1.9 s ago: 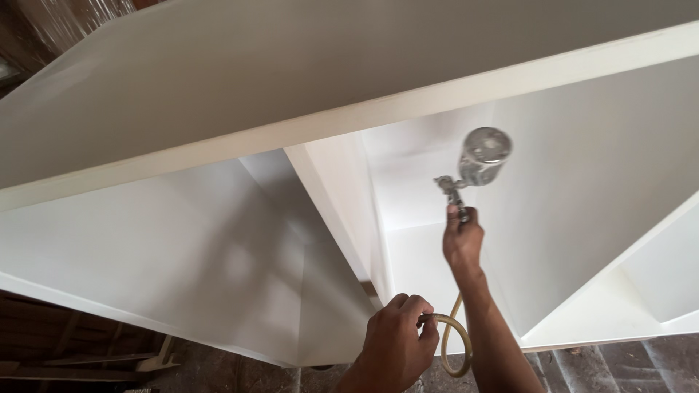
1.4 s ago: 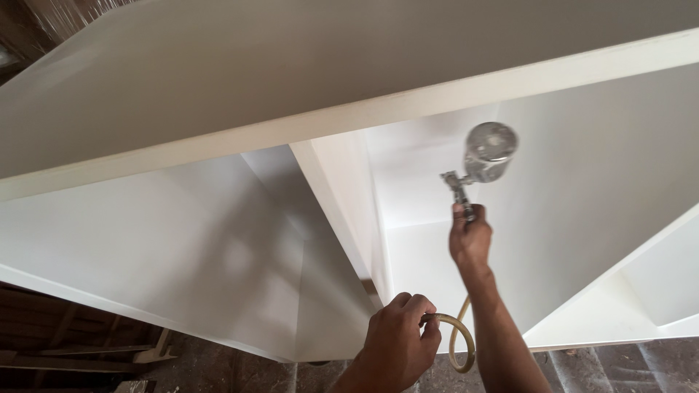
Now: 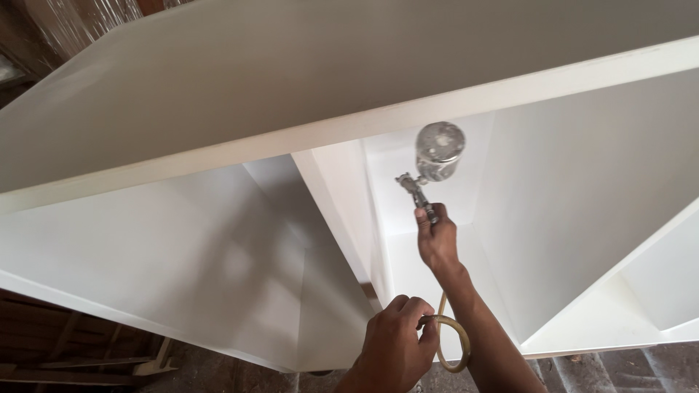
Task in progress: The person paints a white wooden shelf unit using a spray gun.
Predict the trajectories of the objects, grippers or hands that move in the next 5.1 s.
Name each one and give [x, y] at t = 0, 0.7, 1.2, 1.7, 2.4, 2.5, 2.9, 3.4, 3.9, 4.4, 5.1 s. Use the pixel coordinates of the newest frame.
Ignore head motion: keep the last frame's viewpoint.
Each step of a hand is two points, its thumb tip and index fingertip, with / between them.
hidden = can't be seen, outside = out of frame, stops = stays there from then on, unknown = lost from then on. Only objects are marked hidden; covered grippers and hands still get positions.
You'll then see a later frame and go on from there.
metal spray gun with paint cup: [427, 175] [463, 162] [494, 155] [426, 160] [472, 143] [440, 148] [469, 137] [417, 148] [484, 123] [421, 140] [490, 123]
yellowish air hose: [451, 322] [457, 322] [455, 319] [450, 316] [454, 315] [452, 314] [449, 313] [449, 313] [453, 312] [451, 308] [459, 305]
right hand: [418, 207]/[424, 215] [447, 193]/[452, 203] [472, 183]/[478, 194] [416, 194]/[424, 203] [457, 174]/[460, 184] [430, 181]/[436, 189] [453, 169]/[459, 176] [414, 178]/[422, 186] [467, 149]/[478, 159] [417, 164]/[422, 171] [478, 142]/[482, 155]

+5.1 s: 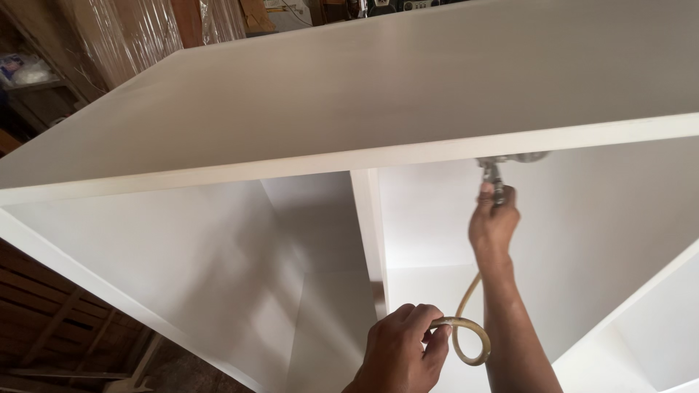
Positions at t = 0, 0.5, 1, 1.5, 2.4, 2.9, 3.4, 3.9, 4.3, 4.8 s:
metal spray gun with paint cup: [495, 166] [456, 172] [487, 162] [443, 165] [445, 164] [511, 123] [400, 114] [467, 100] [466, 103] [419, 132]
yellowish air hose: [466, 323] [464, 313] [464, 308] [460, 306] [454, 303] [450, 295] [435, 287] [440, 285] [439, 291] [442, 306]
left hand: [445, 328]/[437, 323] [436, 319]/[430, 311] [440, 317]/[433, 307] [437, 318]/[430, 310] [433, 317]/[426, 307] [434, 310]/[427, 305] [420, 304]/[413, 301] [425, 307]/[413, 298] [425, 311]/[415, 305] [422, 321]/[413, 312]
right hand: [484, 180]/[486, 194] [449, 176]/[452, 187] [479, 166]/[479, 177] [432, 166]/[435, 171] [435, 164]/[428, 171] [500, 134]/[493, 139] [407, 143]/[404, 141] [463, 119]/[456, 119] [460, 123]/[454, 124] [423, 158]/[422, 171]

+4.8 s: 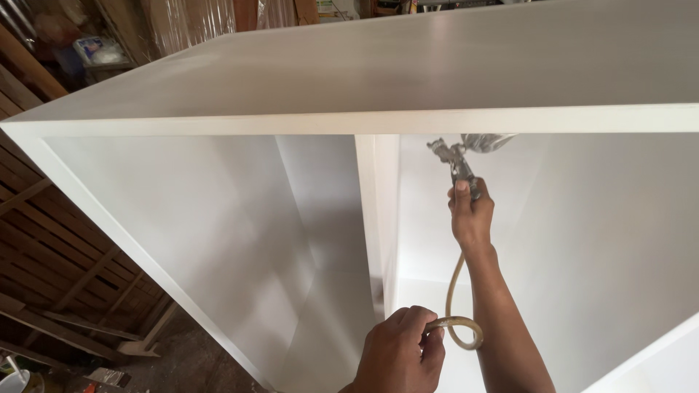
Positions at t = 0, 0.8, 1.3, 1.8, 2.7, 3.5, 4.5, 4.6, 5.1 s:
metal spray gun with paint cup: [459, 154] [492, 174] [579, 177] [514, 181] [580, 179] [557, 185] [561, 192] [556, 198] [549, 212]
yellowish air hose: [461, 321] [467, 341] [481, 342] [484, 350] [488, 346] [484, 345] [488, 358] [487, 359] [499, 374]
left hand: [438, 332]/[430, 322] [445, 348]/[439, 339] [456, 350]/[450, 344] [461, 357]/[456, 348] [465, 353]/[458, 344] [463, 355]/[457, 346] [461, 363]/[456, 357] [458, 366]/[454, 359] [472, 368]/[463, 359]
right hand: [460, 179]/[454, 192] [489, 186]/[479, 197] [572, 177]/[564, 190] [512, 198]/[502, 200] [553, 193]/[552, 211] [538, 195]/[543, 211] [535, 209]/[550, 219] [534, 205]/[555, 214] [533, 233]/[518, 242]

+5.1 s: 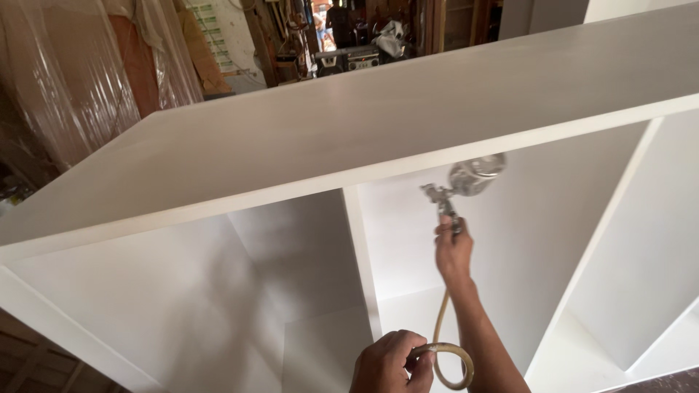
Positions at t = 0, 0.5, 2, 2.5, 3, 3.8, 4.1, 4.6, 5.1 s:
metal spray gun with paint cup: [451, 191] [458, 187] [457, 176] [408, 187] [416, 177] [405, 187] [468, 183] [431, 199] [402, 209]
yellowish air hose: [452, 348] [457, 348] [454, 345] [450, 345] [446, 338] [451, 349] [449, 356] stops
left hand: [429, 353]/[420, 348] [428, 352]/[422, 345] [427, 353]/[420, 347] [426, 352]/[420, 347] [425, 349]/[417, 345] [429, 356]/[420, 352] [428, 361]/[418, 359] [426, 365]/[415, 363] [432, 365]/[423, 361]
right hand: [445, 213]/[439, 224] [447, 207]/[448, 220] [447, 194]/[448, 207] [408, 198]/[406, 206] [415, 192]/[412, 199] [408, 209]/[409, 217] [451, 203]/[453, 217] [425, 220]/[426, 234] [401, 236]/[408, 245]

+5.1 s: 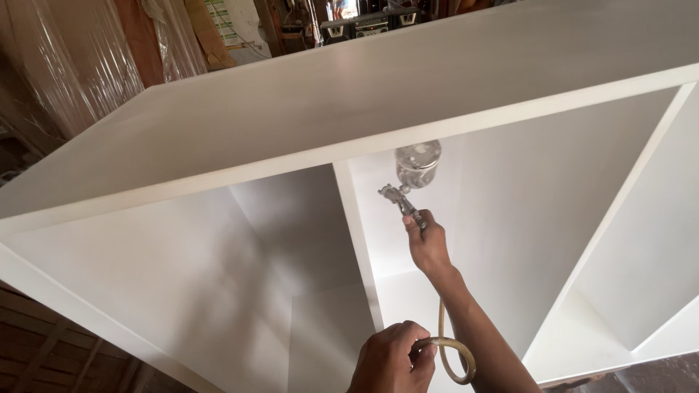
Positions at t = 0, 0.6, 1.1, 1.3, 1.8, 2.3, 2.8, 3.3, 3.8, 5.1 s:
metal spray gun with paint cup: [406, 188] [392, 177] [418, 177] [436, 171] [403, 203] [412, 219] [423, 228] [448, 231] [453, 244] [461, 261]
yellowish air hose: [451, 343] [443, 337] [446, 337] [445, 343] [443, 347] [450, 354] [438, 342] [433, 343] [429, 348] [431, 354]
left hand: [431, 348]/[423, 344] [426, 343]/[418, 342] [427, 345]/[419, 343] [425, 348]/[418, 346] [427, 353]/[418, 352] [430, 358]/[423, 356] [419, 346]/[412, 346] [418, 349]/[410, 347] [416, 355]/[408, 356] [412, 359]/[404, 360]
right hand: [405, 216]/[412, 225] [397, 197]/[401, 204] [417, 184]/[413, 195] [433, 195]/[438, 201] [404, 229]/[412, 238] [412, 244]/[416, 256] [416, 248]/[422, 259] [433, 247]/[440, 259] [438, 260]/[446, 273] [443, 278]/[455, 289]

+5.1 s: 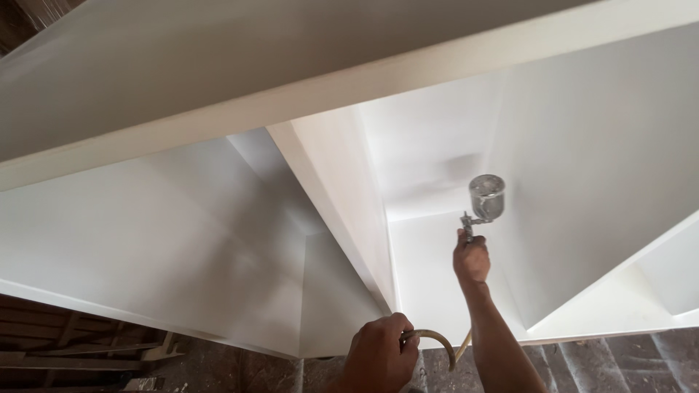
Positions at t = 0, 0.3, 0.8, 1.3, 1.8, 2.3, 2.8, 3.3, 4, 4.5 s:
metal spray gun with paint cup: [481, 215] [413, 244] outside outside outside outside outside outside [463, 330] [420, 148]
yellowish air hose: [438, 337] [430, 356] outside outside outside outside outside outside outside outside
left hand: [416, 341]/[407, 339] [402, 353]/[392, 352] outside/[329, 392] outside outside outside outside outside outside outside
right hand: [457, 231]/[469, 244] [415, 266]/[420, 275] outside outside outside outside outside outside [461, 384]/[459, 376] [427, 181]/[400, 189]

